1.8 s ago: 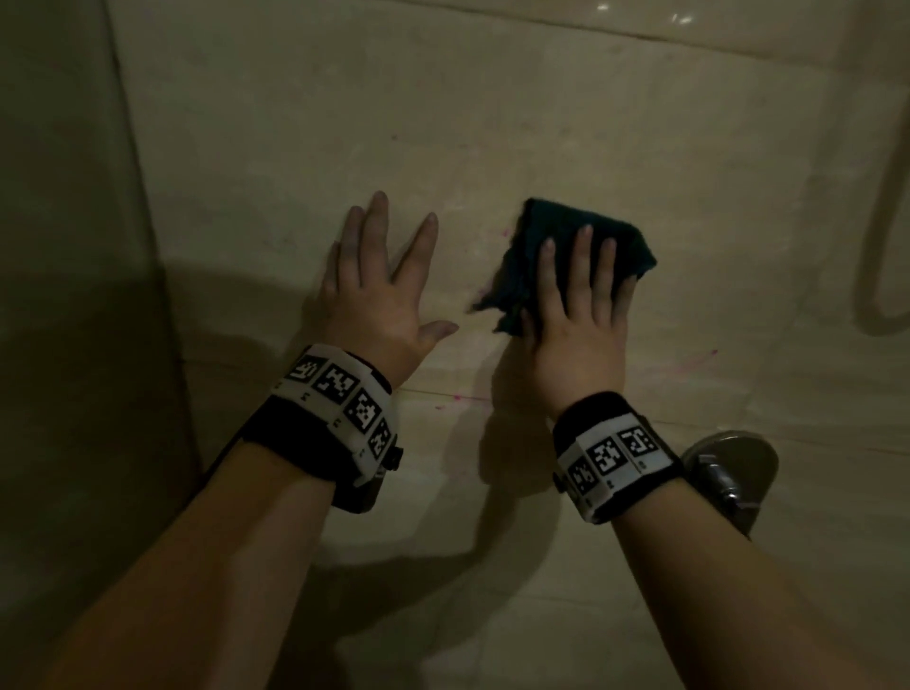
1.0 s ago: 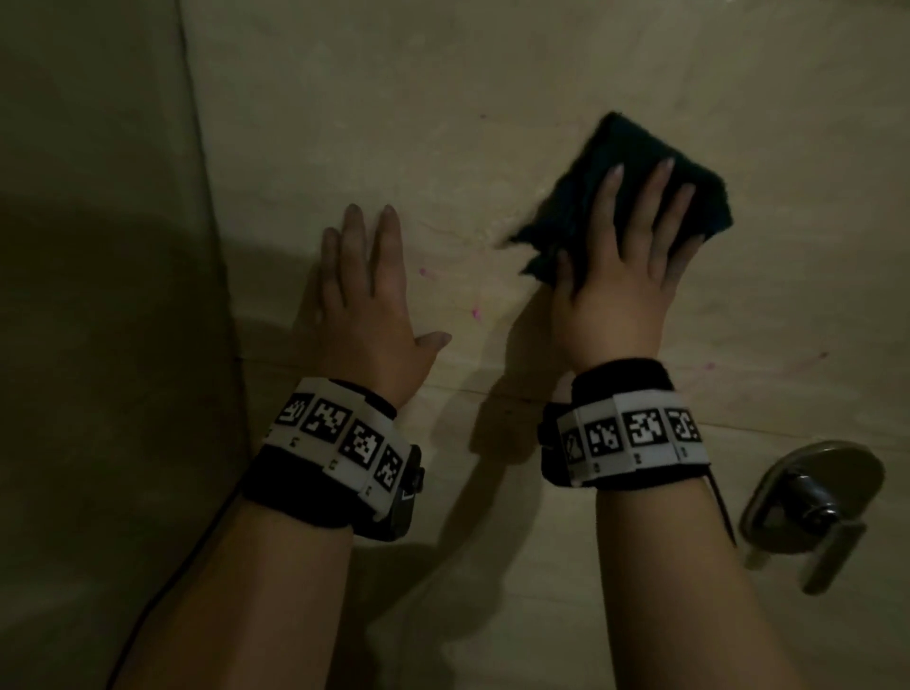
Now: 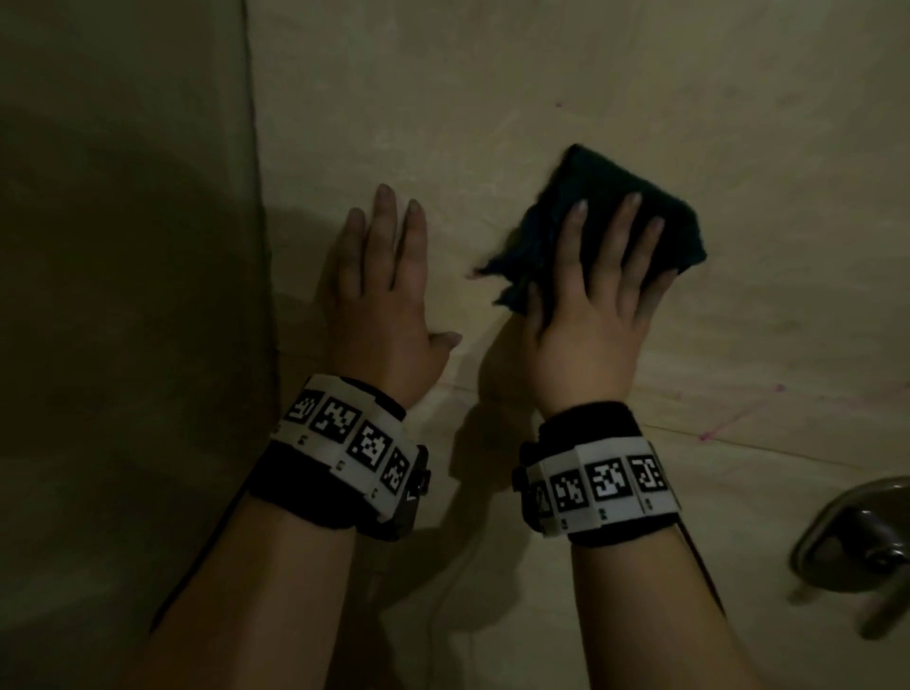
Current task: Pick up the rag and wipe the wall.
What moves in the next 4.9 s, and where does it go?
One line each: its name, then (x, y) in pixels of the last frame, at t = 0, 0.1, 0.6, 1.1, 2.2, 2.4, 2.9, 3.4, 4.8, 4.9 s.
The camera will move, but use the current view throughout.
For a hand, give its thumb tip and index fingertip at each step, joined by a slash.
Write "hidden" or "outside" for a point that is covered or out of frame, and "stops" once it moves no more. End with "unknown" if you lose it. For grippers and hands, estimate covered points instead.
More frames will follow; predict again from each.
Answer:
dark teal rag: (597, 235) (596, 221) (550, 250) (503, 228) (419, 263) (436, 234) (503, 307) (542, 311) (460, 264) (456, 264)
left hand: (461, 327)/(412, 194) (458, 329)/(412, 195) (441, 325)/(373, 199) (425, 339)/(353, 223) (386, 365)/(314, 278) (387, 363)/(314, 278) (422, 348)/(396, 242) (446, 343)/(419, 236) (410, 364)/(332, 259) (407, 369)/(329, 260)
right hand: (535, 280)/(582, 203) (531, 264)/(581, 181) (500, 299)/(525, 218) (467, 279)/(464, 170) (386, 314)/(360, 217) (416, 280)/(382, 186) (488, 366)/(470, 279) (517, 360)/(516, 278) (428, 319)/(398, 232) (424, 316)/(396, 230)

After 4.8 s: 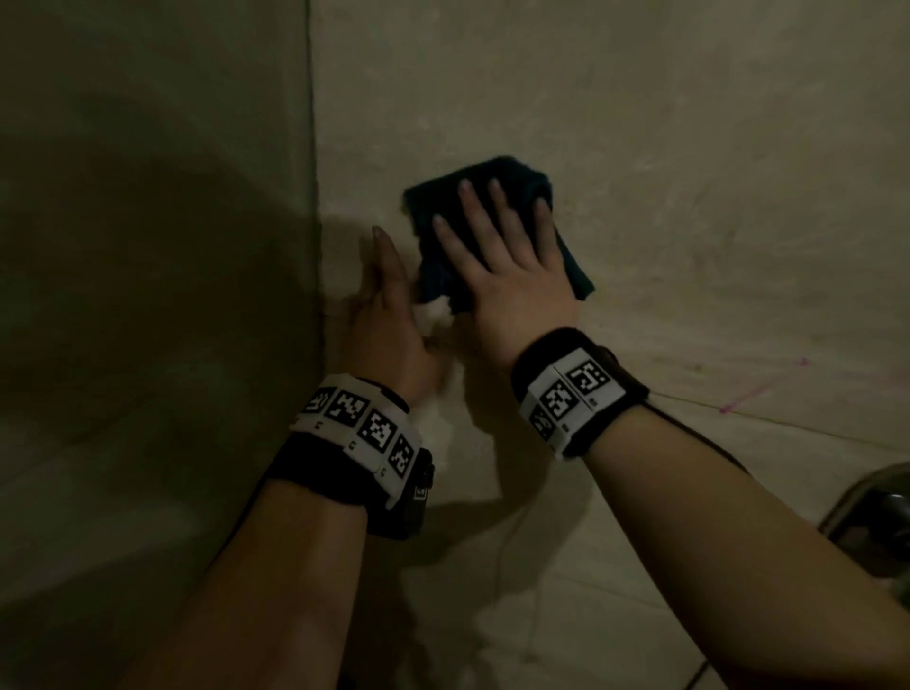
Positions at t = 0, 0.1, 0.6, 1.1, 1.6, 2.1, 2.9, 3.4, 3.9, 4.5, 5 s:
dark teal rag: (491, 235) (487, 235) (514, 279) (549, 335) (606, 357) (642, 352) (689, 395) (734, 412) (805, 383) (851, 387) (900, 338)
left hand: (442, 328)/(375, 229) (439, 333)/(372, 230) (448, 341)/(400, 231) (487, 362)/(452, 247) (516, 363)/(512, 267) (541, 399)/(534, 302) (609, 398)/(601, 314) (644, 431)/(627, 345) (701, 428)/(687, 334) (711, 428)/(701, 332) (708, 426)/(699, 333)
right hand: (459, 286)/(435, 204) (456, 283)/(433, 202) (486, 320)/(465, 243) (536, 367)/(508, 296) (590, 398)/(565, 329) (619, 394)/(616, 319) (684, 440)/(656, 362) (714, 447)/(699, 383) (760, 420)/(788, 351) (786, 424)/(837, 354) (819, 377)/(866, 303)

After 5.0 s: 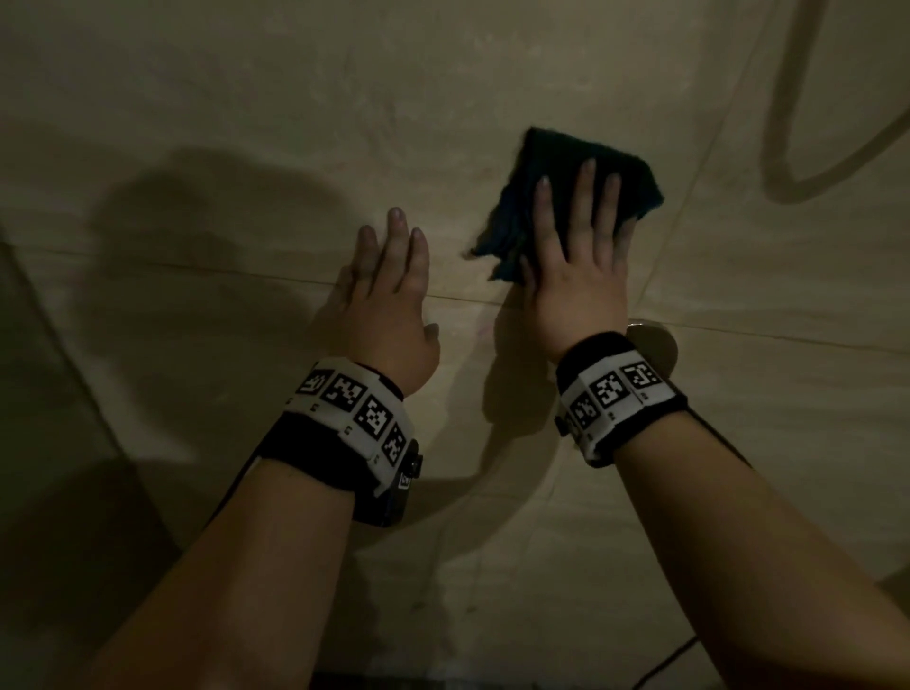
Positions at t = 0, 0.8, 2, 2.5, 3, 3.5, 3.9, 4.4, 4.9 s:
dark teal rag: (569, 206) (509, 301) (415, 302) (284, 276) (202, 263) (240, 280) (173, 211) (181, 209) (138, 127)
left hand: (435, 315)/(413, 223) (413, 323)/(403, 239) (254, 356)/(193, 272) (227, 363)/(170, 289) (152, 365)/(107, 298) (158, 342)/(111, 270) (145, 290)/(67, 207) (221, 262)/(174, 180) (182, 181)/(117, 62)
right hand: (518, 254)/(540, 175) (490, 346)/(490, 274) (403, 349)/(381, 275) (283, 316)/(224, 253) (198, 301)/(129, 256) (240, 321)/(171, 265) (188, 250)/(137, 183) (203, 125)/(202, 80) (271, 179)/(313, 67)

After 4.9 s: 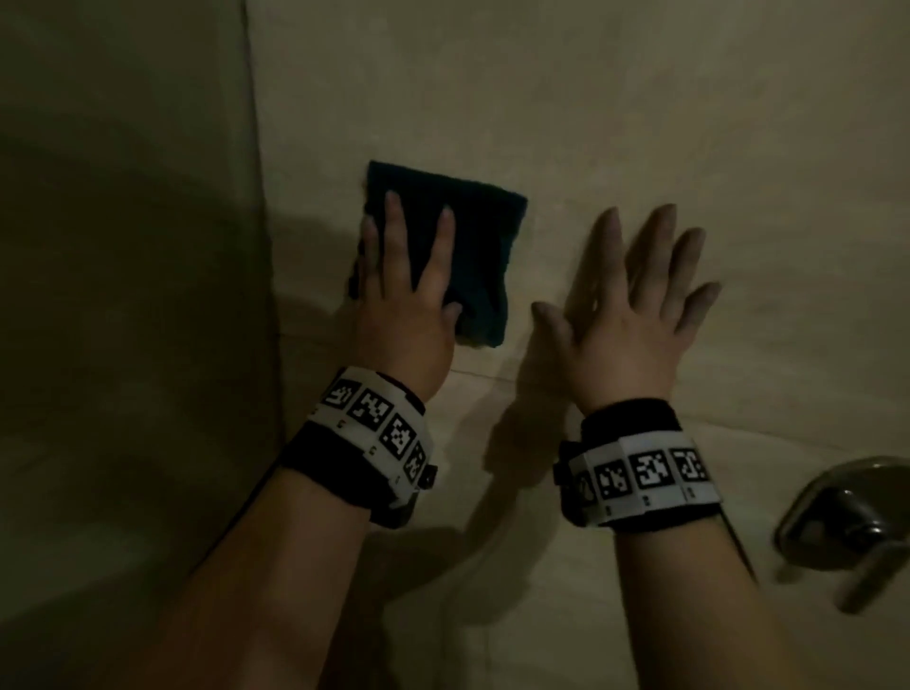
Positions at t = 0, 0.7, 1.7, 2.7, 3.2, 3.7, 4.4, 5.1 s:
dark teal rag: (438, 252) (472, 268) (496, 334) (547, 348) (562, 362) (587, 343) (596, 356) (621, 397)
left hand: (456, 295)/(442, 201) (480, 318)/(487, 229) (485, 391)/(463, 290) (474, 397)/(448, 286) (480, 403)/(450, 299) (503, 396)/(451, 300) (472, 405)/(476, 308) (516, 420)/(533, 310)
right hand: (540, 299)/(614, 210) (549, 363)/(629, 281) (539, 386)/(552, 341) (546, 367)/(546, 340) (555, 386)/(560, 354) (581, 379)/(593, 348) (595, 371)/(594, 347) (624, 409)/(622, 384)

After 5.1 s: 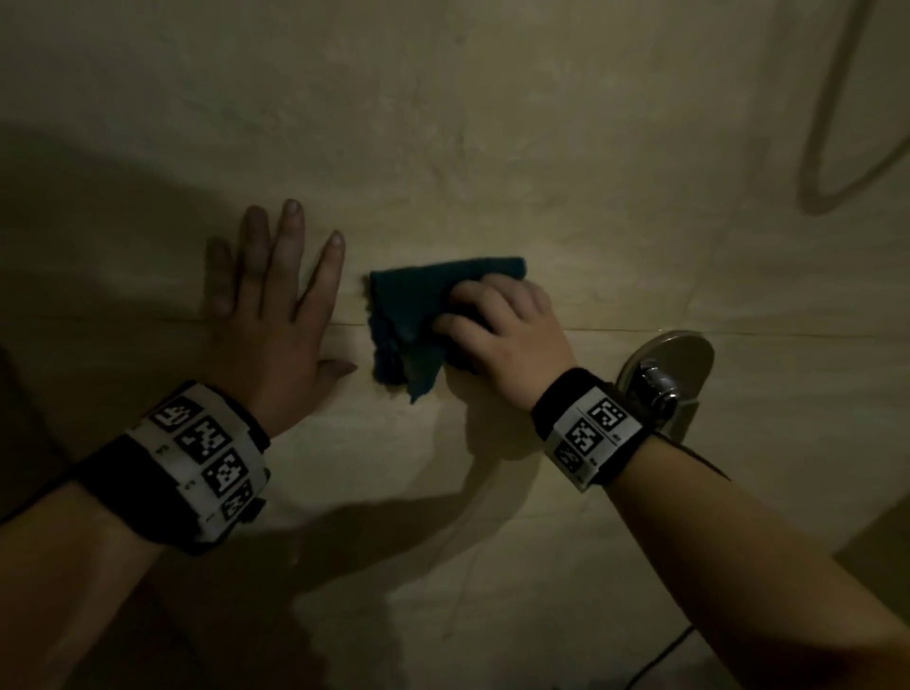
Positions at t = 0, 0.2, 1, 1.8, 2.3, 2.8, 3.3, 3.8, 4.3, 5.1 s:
dark teal rag: (444, 320) (475, 281) (522, 335) (467, 296) (404, 298) (389, 344) (481, 338) (392, 426) (310, 423) (183, 278)
left hand: (344, 366)/(327, 238) (358, 353)/(341, 221) (369, 375)/(390, 247) (298, 438)/(300, 348) (258, 465)/(264, 377) (243, 474)/(259, 389) (284, 465)/(306, 392) (252, 483)/(273, 410) (185, 491)/(207, 413) (153, 421)/(94, 338)
right hand: (450, 332)/(439, 306) (478, 302)/(478, 268) (523, 362)/(526, 324) (471, 342)/(464, 302) (415, 339)/(407, 297) (410, 391)/(386, 351) (502, 375)/(488, 338) (447, 482)/(410, 460) (315, 441)/(278, 418) (192, 306)/(183, 284)

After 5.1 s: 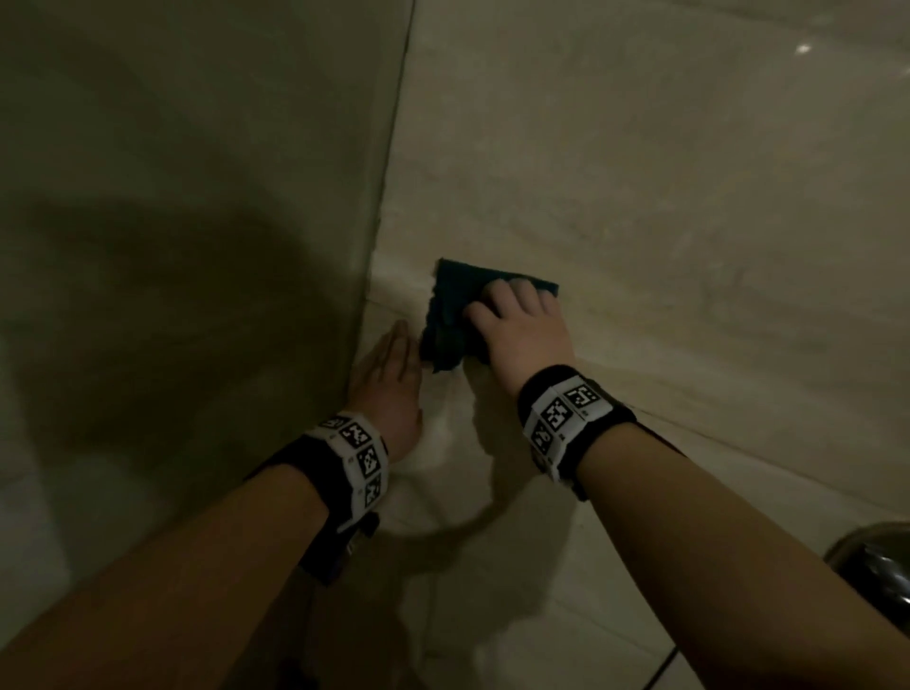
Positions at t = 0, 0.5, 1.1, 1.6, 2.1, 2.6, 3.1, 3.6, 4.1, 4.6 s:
dark teal rag: (483, 313) (548, 305) (597, 349) (670, 339) (731, 382) (775, 410) (829, 410) (843, 385) (781, 388) (700, 355)
left hand: (418, 400)/(410, 332) (448, 363)/(446, 287) (486, 386)/(483, 317) (556, 397)/(547, 319) (586, 403)/(554, 314) (609, 399)/(606, 306) (659, 390)/(679, 289) (653, 396)/(675, 292) (629, 384)/(646, 287) (580, 367)/(581, 277)
right hand: (484, 333)/(478, 317) (543, 350)/(543, 326) (597, 376)/(592, 353) (679, 375)/(680, 345) (738, 418)/(732, 391) (790, 445)/(777, 417) (842, 448)/(829, 418) (844, 428)/(854, 394) (757, 437)/(773, 395) (698, 389)/(690, 362)

